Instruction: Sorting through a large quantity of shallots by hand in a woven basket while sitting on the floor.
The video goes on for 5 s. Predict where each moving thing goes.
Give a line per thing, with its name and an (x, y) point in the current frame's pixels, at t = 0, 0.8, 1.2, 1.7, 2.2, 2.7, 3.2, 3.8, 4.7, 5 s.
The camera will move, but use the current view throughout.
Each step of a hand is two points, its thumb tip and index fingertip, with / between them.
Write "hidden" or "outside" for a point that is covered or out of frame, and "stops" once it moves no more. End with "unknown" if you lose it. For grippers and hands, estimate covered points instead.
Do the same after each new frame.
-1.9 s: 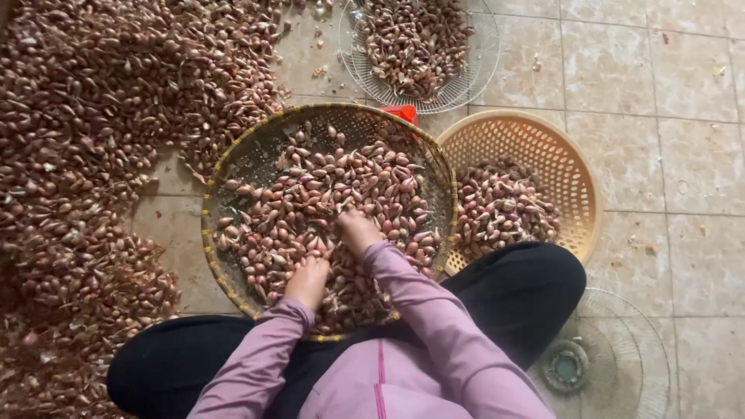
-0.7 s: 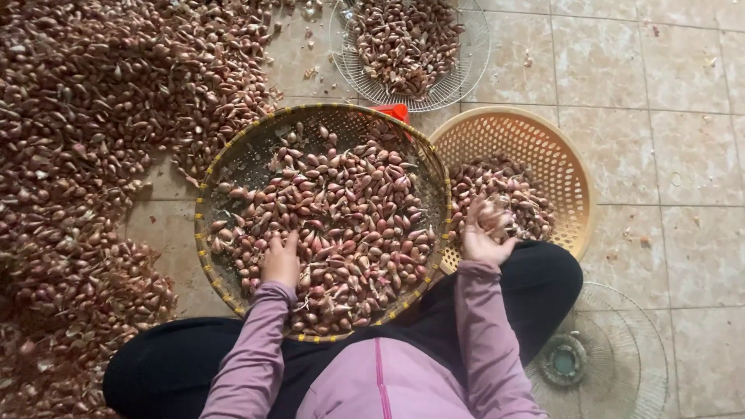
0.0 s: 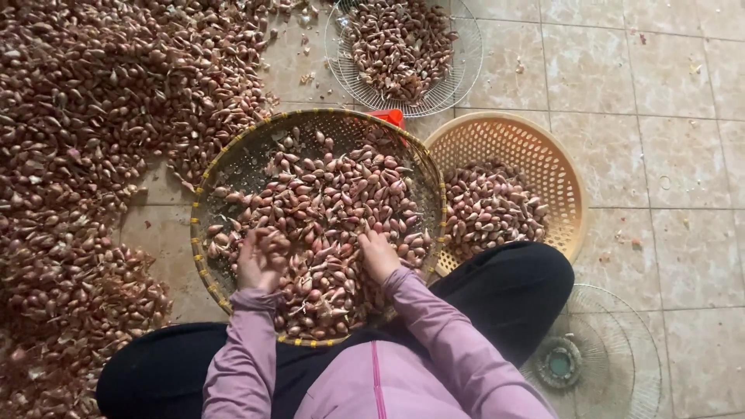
left hand: (251, 234)/(257, 233) (302, 279)/(288, 261) (313, 235)/(309, 230) (327, 236)/(326, 225) (378, 284)/(383, 295) (343, 248)/(350, 240) (350, 256)/(351, 256) (363, 317)/(370, 308) (361, 259)/(359, 253) (363, 253)/(373, 242)
right hand: (367, 248)/(361, 239) (371, 259)/(373, 250) (410, 220)/(420, 221) (379, 239)/(376, 229) (439, 207)/(436, 227) (399, 237)/(399, 235) (420, 236)/(422, 239) (401, 232)/(406, 227) (400, 260)/(387, 248) (392, 240)/(379, 239)

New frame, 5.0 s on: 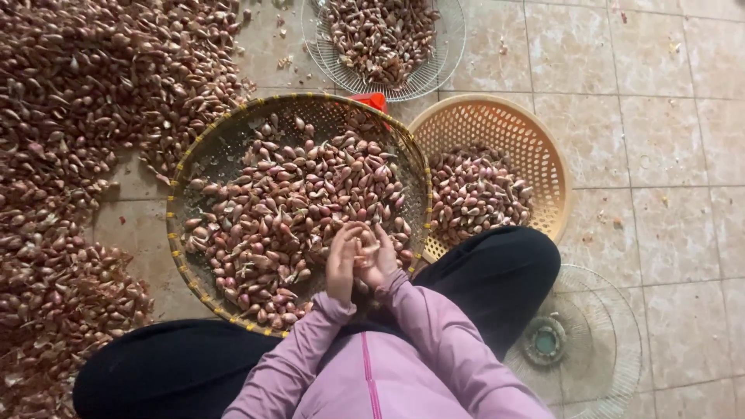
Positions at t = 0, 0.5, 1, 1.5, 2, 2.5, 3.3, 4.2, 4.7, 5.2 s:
handful of shallots: (364, 250) (370, 248) (437, 216) hidden hidden hidden hidden hidden hidden hidden
left hand: (347, 241)/(358, 229) (370, 255)/(371, 244) (184, 225)/(177, 226) (320, 286)/(312, 265) (289, 274)/(269, 247) (276, 221)/(275, 213) (359, 287)/(360, 270) (261, 231)/(260, 229) (265, 217)/(266, 223) (286, 250)/(279, 244)
right hand: (377, 225)/(363, 224) (380, 227)/(367, 223) (462, 212)/(454, 208) (390, 212)/(390, 204) (388, 224)/(388, 213) (384, 226)/(391, 202) (358, 219)/(350, 197) (325, 237)/(316, 236) (344, 221)/(330, 210) (299, 265)/(293, 261)

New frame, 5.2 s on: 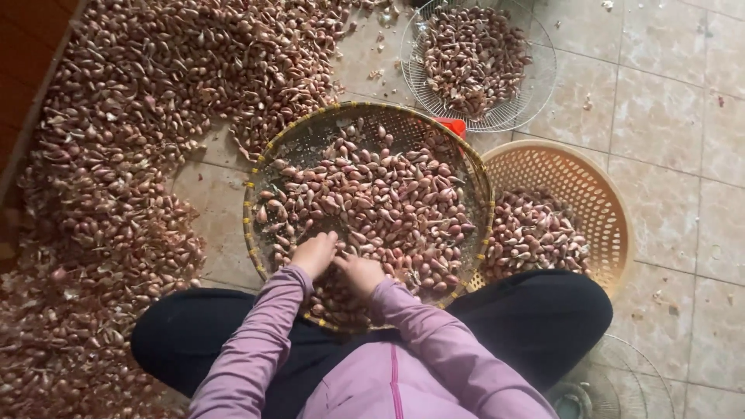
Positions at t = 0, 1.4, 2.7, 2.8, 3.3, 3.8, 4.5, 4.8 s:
left hand: (334, 249)/(329, 242) (337, 233)/(361, 239) (338, 246)/(328, 223) (337, 253)/(333, 231) (327, 257)/(337, 248) (350, 292)/(356, 287) (348, 283)/(352, 269) (358, 304)/(363, 299)
right hand: (342, 266)/(338, 261) (383, 250)/(380, 245) (396, 296)/(391, 289) (379, 318)/(371, 294) (403, 239)/(399, 231) (412, 251)/(414, 231) (400, 281)/(398, 274) (428, 253)/(424, 253)

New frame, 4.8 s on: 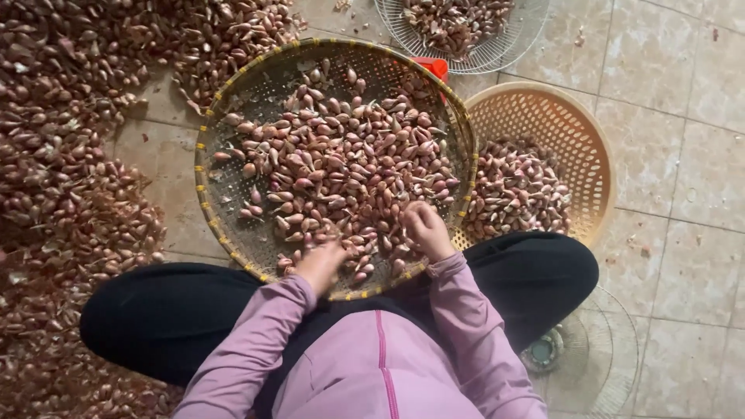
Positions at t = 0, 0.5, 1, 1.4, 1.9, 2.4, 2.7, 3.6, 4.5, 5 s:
left hand: (334, 265)/(340, 260) (397, 270)/(403, 269) (324, 228)/(329, 221) (275, 218)/(283, 205) (297, 273)/(293, 257) (297, 242)/(306, 208) (324, 289)/(340, 289) (315, 222)/(312, 216) (356, 235)/(347, 246) (337, 222)/(343, 218)
right hand: (409, 215)/(404, 215) (397, 223)/(405, 200) (412, 238)/(404, 235) (378, 244)/(373, 236) (345, 280)/(333, 277) (362, 254)/(350, 235) (390, 231)/(387, 218) (352, 254)/(349, 242) (376, 249)/(370, 234) (391, 207)/(391, 210)

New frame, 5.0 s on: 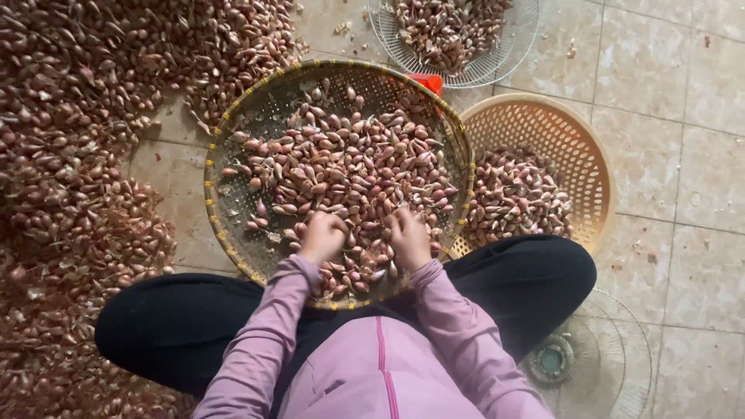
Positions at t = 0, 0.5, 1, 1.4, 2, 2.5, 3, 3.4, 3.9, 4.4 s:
handful of shallots: hidden hidden hidden hidden hidden hidden (371, 233) (358, 246) (389, 239) hidden
left hand: (336, 235)/(342, 231) (323, 235)/(326, 234) (321, 191)/(329, 175) (283, 249)/(306, 242) (325, 220)/(321, 207) (322, 221)/(322, 214) (333, 237)/(339, 228) (347, 246)/(345, 234) (324, 212)/(323, 206) (274, 199)/(268, 194)
right hand: (387, 219)/(388, 221) (399, 226)/(403, 208) (400, 209)/(392, 193) (337, 247)/(352, 247) (378, 243)/(375, 229) (356, 232)/(355, 219) (370, 234)/(364, 222) (363, 237)/(352, 234) (401, 219)/(390, 222) (458, 202)/(452, 195)

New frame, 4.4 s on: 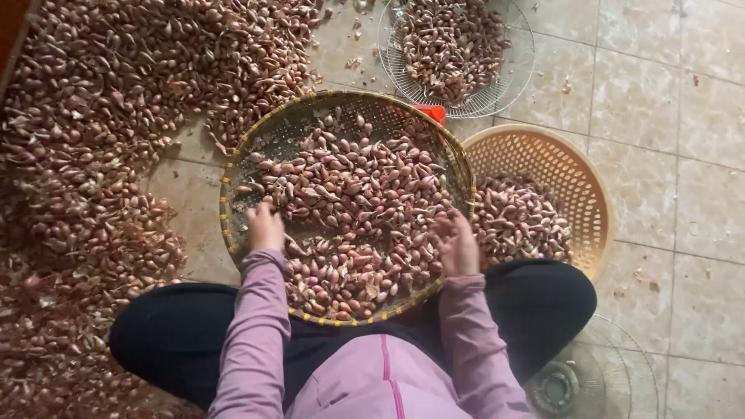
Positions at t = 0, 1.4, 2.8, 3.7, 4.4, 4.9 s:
left hand: (281, 218)/(276, 213) (356, 244)/(348, 220) (343, 245)/(343, 242) (351, 252)/(354, 245) (317, 257)/(317, 247) (350, 293)/(360, 284)
right hand: (457, 219)/(451, 212) (430, 238)/(428, 232) (425, 245)/(421, 243) (360, 291)/(356, 280) (341, 259)/(333, 243) (367, 239)/(362, 224)

